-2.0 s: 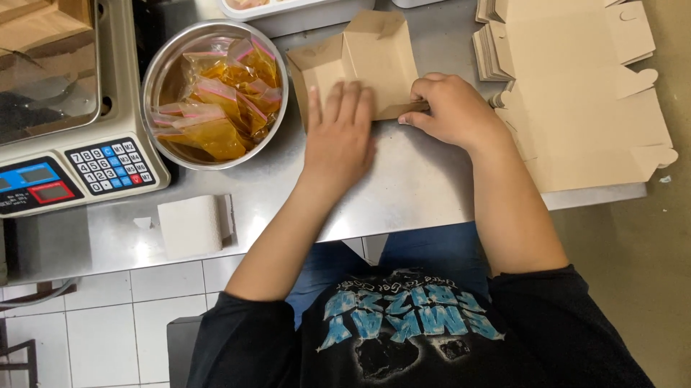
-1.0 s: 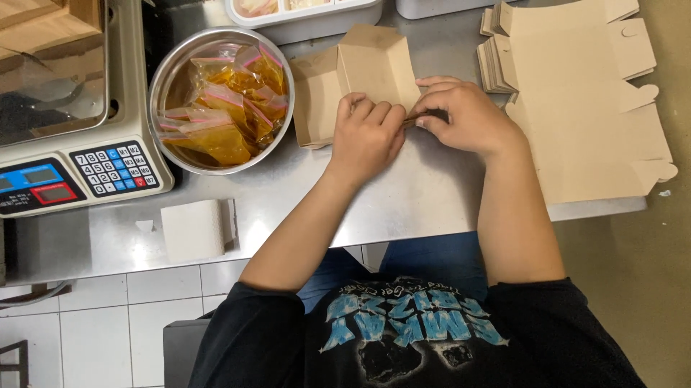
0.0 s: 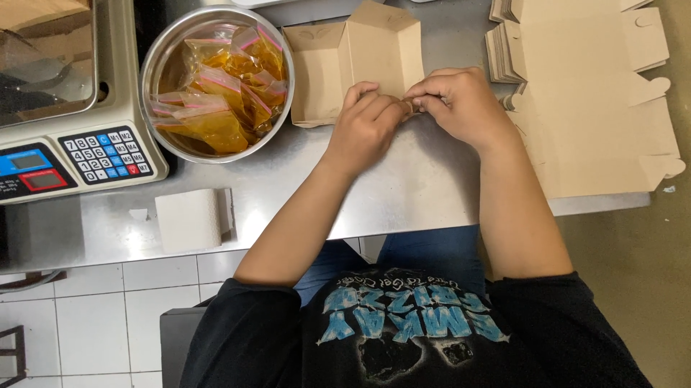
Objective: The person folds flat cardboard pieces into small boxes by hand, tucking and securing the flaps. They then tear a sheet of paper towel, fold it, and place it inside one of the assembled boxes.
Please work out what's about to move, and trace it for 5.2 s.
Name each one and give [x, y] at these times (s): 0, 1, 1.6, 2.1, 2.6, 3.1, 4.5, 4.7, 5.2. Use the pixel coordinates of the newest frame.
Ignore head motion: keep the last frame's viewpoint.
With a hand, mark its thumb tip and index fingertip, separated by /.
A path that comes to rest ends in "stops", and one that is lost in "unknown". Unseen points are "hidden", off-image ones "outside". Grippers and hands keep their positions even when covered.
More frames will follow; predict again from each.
brown cardboard clamshell box: [354, 67] [352, 65] [349, 66] [350, 66] [349, 65] [346, 66] [350, 65] [359, 69] [377, 87]
left hand: [402, 104]/[405, 111] [404, 103]/[408, 106] [407, 108]/[405, 107] [405, 105]/[400, 108] [404, 106]/[398, 106] [401, 108]/[395, 109] [398, 114]/[394, 108] [403, 128]/[399, 114] [372, 161]/[384, 163]
right hand: [421, 96]/[407, 95] [417, 97]/[402, 97] [414, 100]/[400, 94] [413, 98]/[400, 96] [410, 116]/[398, 103] [406, 111]/[396, 100] [407, 108]/[404, 108] [413, 127]/[412, 110] [435, 80]/[461, 27]

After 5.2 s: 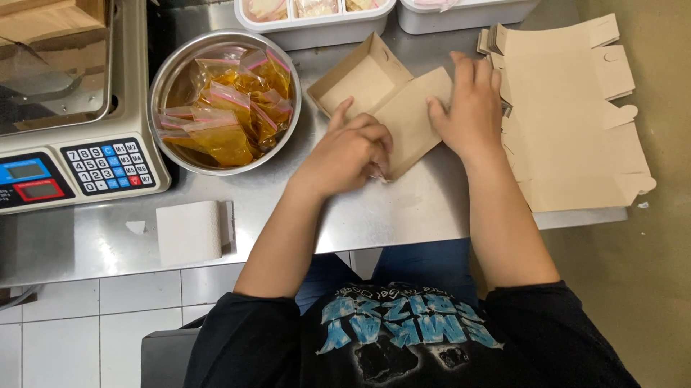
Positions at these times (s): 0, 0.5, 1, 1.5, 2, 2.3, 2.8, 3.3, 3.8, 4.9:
brown cardboard clamshell box: [380, 106] [378, 94] [361, 103] [357, 99] stops
left hand: [375, 174]/[386, 175] [349, 154]/[357, 158] [427, 166]/[406, 145] [421, 156]/[405, 124] [402, 140]/[395, 145] [395, 134]/[389, 144] [394, 135]/[389, 144] [399, 138]/[389, 145] [395, 137]/[390, 143] [397, 132]/[395, 138]
right hand: [433, 100]/[456, 55] [438, 120]/[444, 106] [412, 136]/[420, 107] [419, 123]/[417, 123] [415, 132]/[416, 123] [415, 131]/[416, 122] [408, 141]/[407, 122] [403, 142]/[408, 122] [405, 141]/[409, 124] [403, 142]/[404, 129]

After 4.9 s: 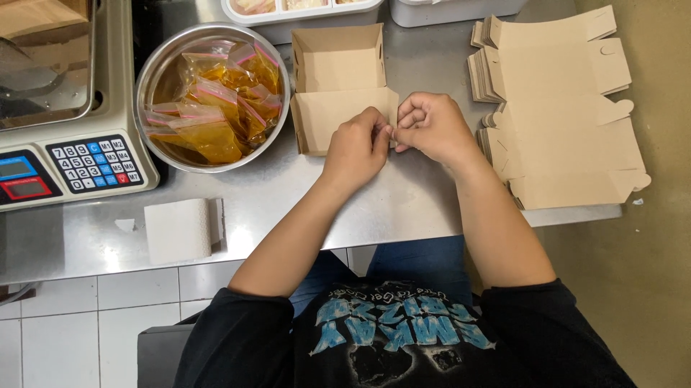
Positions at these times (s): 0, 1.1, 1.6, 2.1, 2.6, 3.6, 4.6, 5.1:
brown cardboard clamshell box: [342, 89] [380, 83] [407, 143] [390, 131] [385, 130] [376, 102] [370, 112] [370, 112]
left hand: [386, 128]/[384, 133] [373, 164]/[377, 149] [337, 155]/[342, 158] [333, 108]/[299, 75] [338, 99]/[321, 77] [352, 128]/[303, 74] [343, 105]/[344, 116] [344, 118]/[340, 121]
right hand: [393, 138]/[394, 124] [440, 70]/[455, 66] [420, 102]/[415, 94] [402, 119]/[421, 74] [418, 86]/[421, 71] [413, 42]/[425, 33] [370, 108]/[370, 110] [379, 114]/[383, 96]

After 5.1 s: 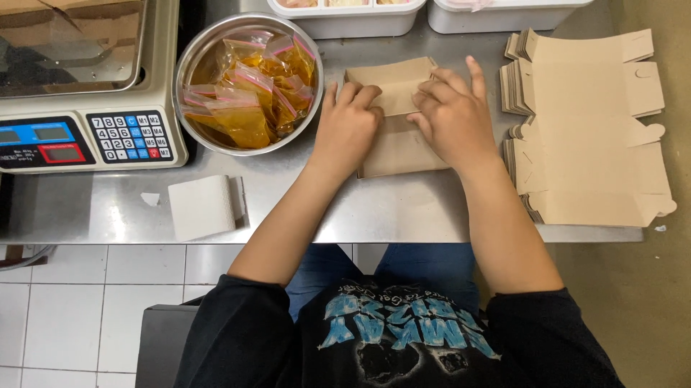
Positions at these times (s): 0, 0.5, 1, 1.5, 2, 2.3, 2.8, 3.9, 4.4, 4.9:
brown cardboard clamshell box: [397, 115] [397, 114] [404, 115] [409, 104] stops
white paper towel roll: [202, 207] [202, 207] [202, 207] [202, 207] [201, 204] [202, 198] [162, 236] [191, 239] [184, 243] [84, 323]
small torn paper towel piece: hidden hidden hidden hidden hidden hidden hidden [237, 207] [239, 199] [195, 199]
left hand: [374, 118]/[370, 120] [386, 132]/[386, 120] [357, 159]/[323, 124] [341, 205]/[311, 151] [231, 212]/[162, 193] [215, 216]/[168, 186] [102, 272]/[138, 206] [175, 256]/[166, 232] [166, 260]/[153, 234] [59, 352]/[51, 316]
right hand: [409, 117]/[415, 100] [420, 100]/[430, 63] [439, 119]/[461, 99] [452, 133]/[462, 107] [392, 175]/[418, 135] [340, 208]/[356, 156] [218, 261]/[187, 181] [201, 208]/[223, 208] [194, 205]/[222, 197] [179, 208]/[174, 205]

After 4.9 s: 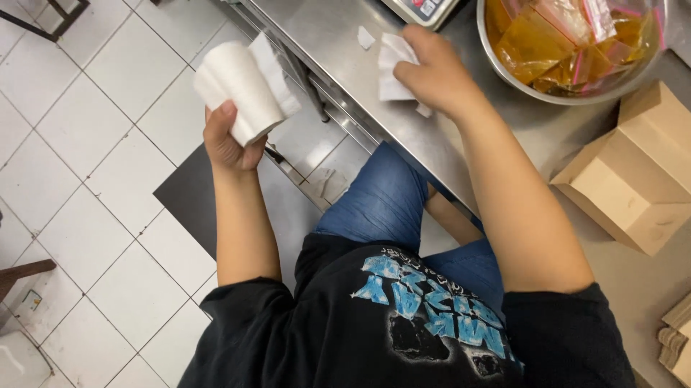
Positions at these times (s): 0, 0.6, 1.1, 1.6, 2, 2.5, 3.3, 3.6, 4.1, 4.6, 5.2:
white paper towel roll: [240, 93] [324, 109] [526, 153] [547, 182] [593, 216] [621, 243] [562, 196] [580, 198] [544, 156] [547, 170] [530, 168]
small torn paper towel piece: [399, 70] [354, 32] stops
long paper towel strip: hidden hidden hidden hidden hidden hidden [630, 250] [630, 252] [620, 243] [648, 257] [629, 255]
left hand: [232, 102]/[234, 64] [316, 118]/[322, 75] [536, 165]/[553, 115] [558, 190]/[570, 147] [601, 222]/[617, 172] [618, 206]/[631, 190] [549, 264]/[636, 210] [582, 244]/[646, 206] [525, 150]/[574, 146] [567, 200]/[577, 165] [564, 205]/[586, 175]
right hand: [406, 69]/[403, 62] [402, 2]/outside [622, 203]/[647, 186] [658, 204]/[671, 203] [671, 238]/[640, 219] outside/[666, 242] [670, 260]/[656, 291] [677, 267]/[645, 265] outside/[667, 284] [649, 249]/[689, 244] [549, 212]/[588, 180]

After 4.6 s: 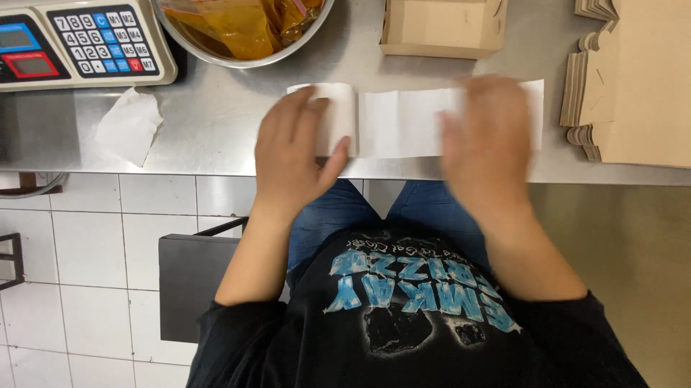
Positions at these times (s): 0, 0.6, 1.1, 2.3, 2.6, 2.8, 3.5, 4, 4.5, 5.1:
white paper towel roll: [323, 120] [322, 122] [319, 125] [318, 123] [314, 123] [314, 123] [195, 120] [201, 127] stops
left hand: [345, 136]/[326, 103] [363, 132]/[361, 92] [360, 129]/[357, 89] [355, 131]/[355, 91] [345, 126]/[350, 78] [302, 126]/[248, 105] [212, 144]/[176, 123] [271, 126]/[223, 114] [493, 382]/[499, 383] [394, 140]/[379, 143]
right hand: [449, 111]/[466, 85] [375, 137]/[375, 88] [375, 136]/[377, 88] [376, 138]/[376, 88] [376, 140]/[376, 89] [375, 141]/[379, 92] [376, 144]/[375, 91] [375, 145]/[375, 92] [378, 145]/[381, 95] [487, 117]/[511, 83]

